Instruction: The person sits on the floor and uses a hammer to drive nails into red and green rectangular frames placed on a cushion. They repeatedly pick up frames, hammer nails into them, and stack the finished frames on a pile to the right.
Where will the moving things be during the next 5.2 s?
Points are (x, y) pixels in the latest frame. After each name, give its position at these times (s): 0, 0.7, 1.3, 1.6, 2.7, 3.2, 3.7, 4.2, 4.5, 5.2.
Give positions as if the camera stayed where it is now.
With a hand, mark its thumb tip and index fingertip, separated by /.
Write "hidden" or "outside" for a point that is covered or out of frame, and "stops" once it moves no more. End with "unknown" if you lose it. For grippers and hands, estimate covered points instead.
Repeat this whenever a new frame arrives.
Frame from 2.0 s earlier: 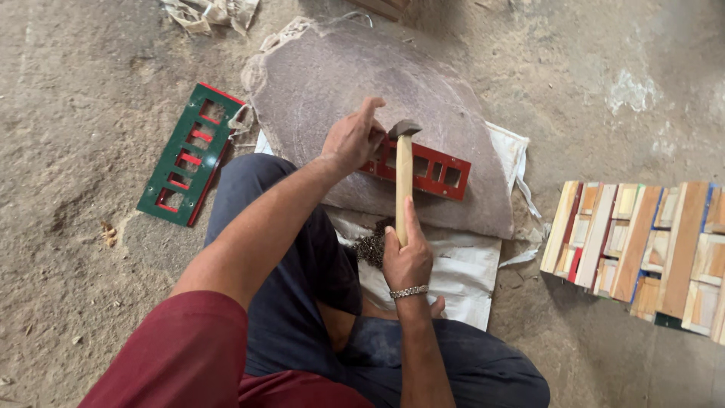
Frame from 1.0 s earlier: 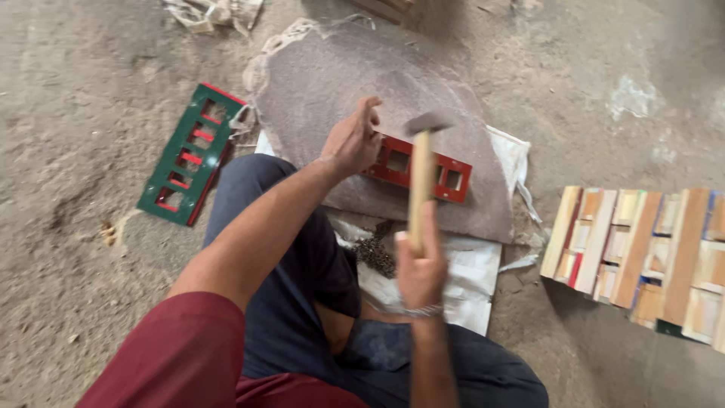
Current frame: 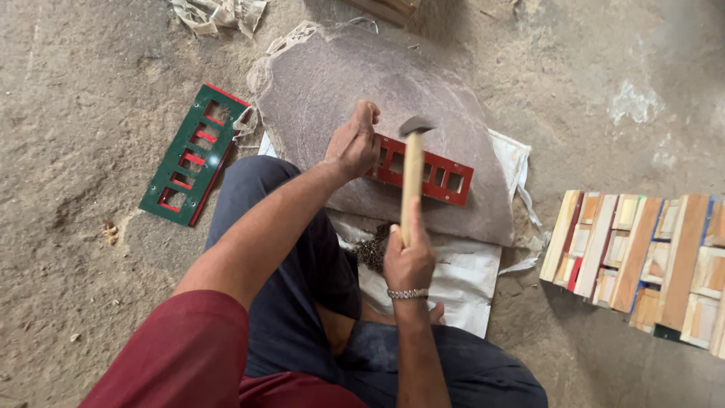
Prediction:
hammer with wooden handle: (411, 181) (462, 244) (422, 236) (410, 224) (414, 226) (418, 233) (421, 230) (424, 233) (423, 237) (422, 243)
wooden box with red faceplate: (417, 170) (420, 171) (680, 243) outside hidden hidden hidden hidden hidden hidden
open wooden box frame: hidden hidden hidden hidden hidden outside outside (354, 108) (350, 131) (357, 131)
left hand: (369, 131)/(374, 111) (388, 178)/(401, 136) (571, 234)/(570, 197) outside unknown
right hand: (392, 228)/(416, 200) (425, 270)/(459, 257) (405, 242)/(424, 236) (393, 233)/(414, 226) (397, 234)/(411, 223) (400, 241)/(420, 232) (401, 242)/(422, 233) (406, 244)/(426, 232) (408, 246)/(422, 232) (408, 248)/(415, 238)

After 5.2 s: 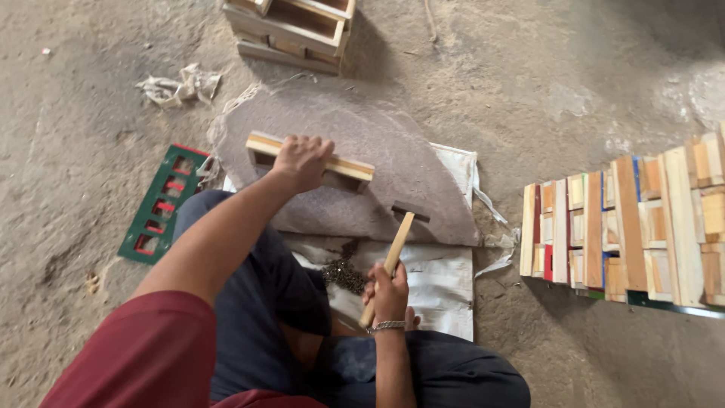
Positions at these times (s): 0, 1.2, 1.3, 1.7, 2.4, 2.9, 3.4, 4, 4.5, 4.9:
hammer with wooden handle: (392, 256) (383, 270) (379, 265) (347, 214) (407, 249) (399, 247) (398, 247) (399, 253) (400, 250) (391, 252)
open wooden box frame: (310, 162) (308, 169) (316, 169) (373, 184) (351, 176) (345, 175) (345, 175) (345, 175) (345, 175) (339, 178)
green faceplate with cutouts: (164, 204) (164, 204) (164, 204) (164, 204) (164, 204) (156, 194) (104, 129) (356, 130) (337, 175) (337, 179)
left hand: (323, 174)/(322, 152) (259, 166)/(261, 153) (273, 172)/(270, 159) (338, 196)/(327, 179) (316, 180)/(306, 172) (194, 220)/(159, 200) (115, 138)/(153, 136) (335, 157)/(352, 146) (333, 203)/(333, 154) (307, 186)/(284, 162)
right hand: (378, 262)/(386, 253) (370, 285)/(400, 260) (365, 282)/(396, 253) (349, 270)/(375, 244) (402, 259)/(438, 239) (394, 249)/(409, 241) (389, 250)/(410, 242) (386, 256)/(408, 247) (397, 249)/(429, 235) (376, 215)/(408, 184)

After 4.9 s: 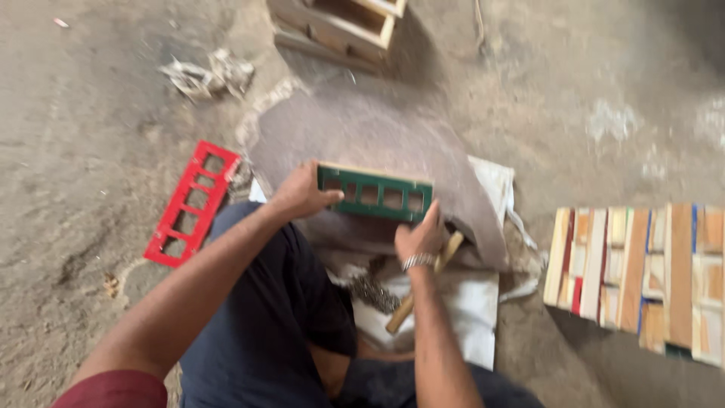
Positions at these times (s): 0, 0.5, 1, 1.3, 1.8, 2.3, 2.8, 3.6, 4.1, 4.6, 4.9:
open wooden box frame: (375, 190) (352, 206) (363, 193) stops
green faceplate with cutouts: (375, 194) (350, 205) (362, 191) stops
left hand: (339, 195)/(314, 165) (295, 207)/(317, 147) (312, 195)/(325, 152) (329, 200)/(313, 170) (332, 196)/(321, 176) (388, 260)/(389, 251) (373, 291)/(372, 289) (377, 284)/(377, 282) (391, 198)/(395, 193) (401, 188)/(404, 186) (402, 188)/(404, 187)
right hand: (404, 226)/(441, 198) (391, 249)/(416, 196) (405, 232)/(421, 172) (393, 231)/(443, 193) (390, 228)/(437, 195) (370, 231)/(392, 227) (406, 283)/(411, 283) (400, 280)/(405, 279) (394, 279)/(400, 277) (394, 283)/(398, 280) (418, 282)/(412, 278)

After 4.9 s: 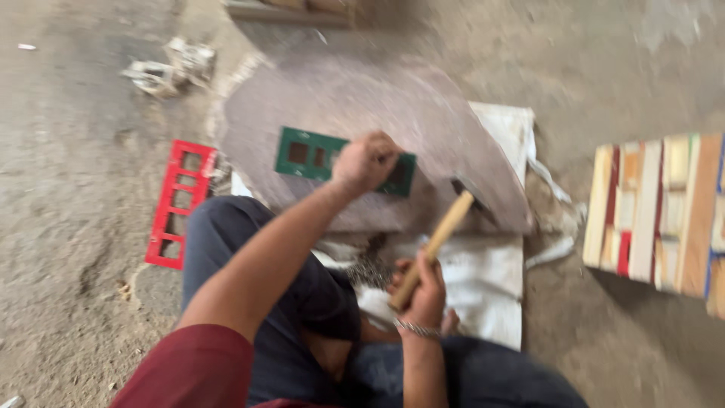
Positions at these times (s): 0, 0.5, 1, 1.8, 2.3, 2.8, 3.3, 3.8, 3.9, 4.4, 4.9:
hammer with wooden handle: (437, 241) (434, 229) (414, 213) (416, 209) (422, 216) (437, 275) (430, 235) (437, 258) (440, 257) (447, 249) (442, 257)
open wooden box frame: (344, 164) (344, 164) (344, 164) (344, 164) (344, 164) (344, 164) (344, 164) (346, 166) (351, 165) (364, 170) (364, 170)
green faceplate with cutouts: (344, 162) (344, 162) (344, 162) (344, 162) (344, 162) (344, 162) (344, 162) (347, 163) (352, 161) (365, 166) (365, 166)
left hand: (396, 153)/(399, 151) (398, 153)/(400, 150) (396, 155)/(397, 124) (397, 155)/(394, 121) (391, 154)/(389, 116) (384, 148)/(385, 124) (387, 145)/(388, 120) (294, 178)/(315, 108) (299, 178)/(319, 107) (355, 219)/(373, 170) (382, 269)/(382, 268)
right hand: (424, 256)/(420, 252) (411, 266)/(442, 241) (403, 257)/(429, 226) (406, 254)/(431, 224) (412, 259)/(441, 229) (438, 262)/(477, 242) (413, 267)/(452, 243) (430, 263)/(442, 245) (433, 262)/(445, 243) (433, 258)/(451, 242) (433, 258)/(445, 240)

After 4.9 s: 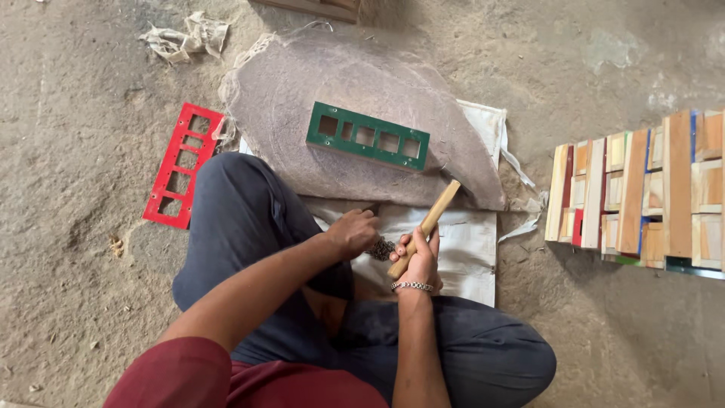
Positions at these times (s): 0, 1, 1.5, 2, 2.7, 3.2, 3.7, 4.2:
hammer with wooden handle: (429, 222) (430, 224) (435, 225) (390, 181) (369, 152) (364, 153) (369, 159) (492, 179)
left hand: (370, 245)/(369, 244) (333, 109)/(336, 105) (338, 115)/(343, 110) (341, 113)/(347, 109) (340, 115)/(332, 90) (341, 114)/(330, 90) (340, 117)/(329, 88) (328, 111)/(321, 89)
right hand: (419, 229)/(428, 216) (420, 232)/(430, 219) (427, 229)/(441, 215) (379, 223)/(404, 194) (362, 192)/(377, 159) (364, 192)/(379, 158) (364, 195)/(381, 160) (398, 182)/(430, 161)

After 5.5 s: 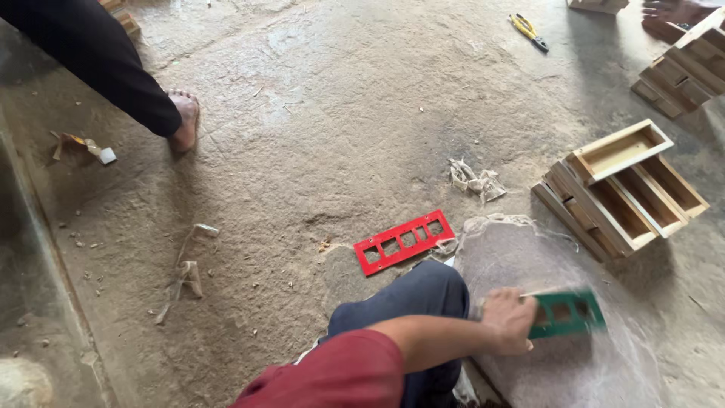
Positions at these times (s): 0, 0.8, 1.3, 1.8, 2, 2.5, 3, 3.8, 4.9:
open wooden box frame: (544, 316) (529, 343) (518, 349) stops
green faceplate with cutouts: (546, 314) (532, 340) (523, 348) stops
left hand: (529, 347)/(530, 310) (520, 363)/(544, 343) outside/(511, 403) outside outside (536, 373)/(537, 369) (550, 360)/(555, 357) (556, 370)/(561, 372) (546, 366)/(566, 340)

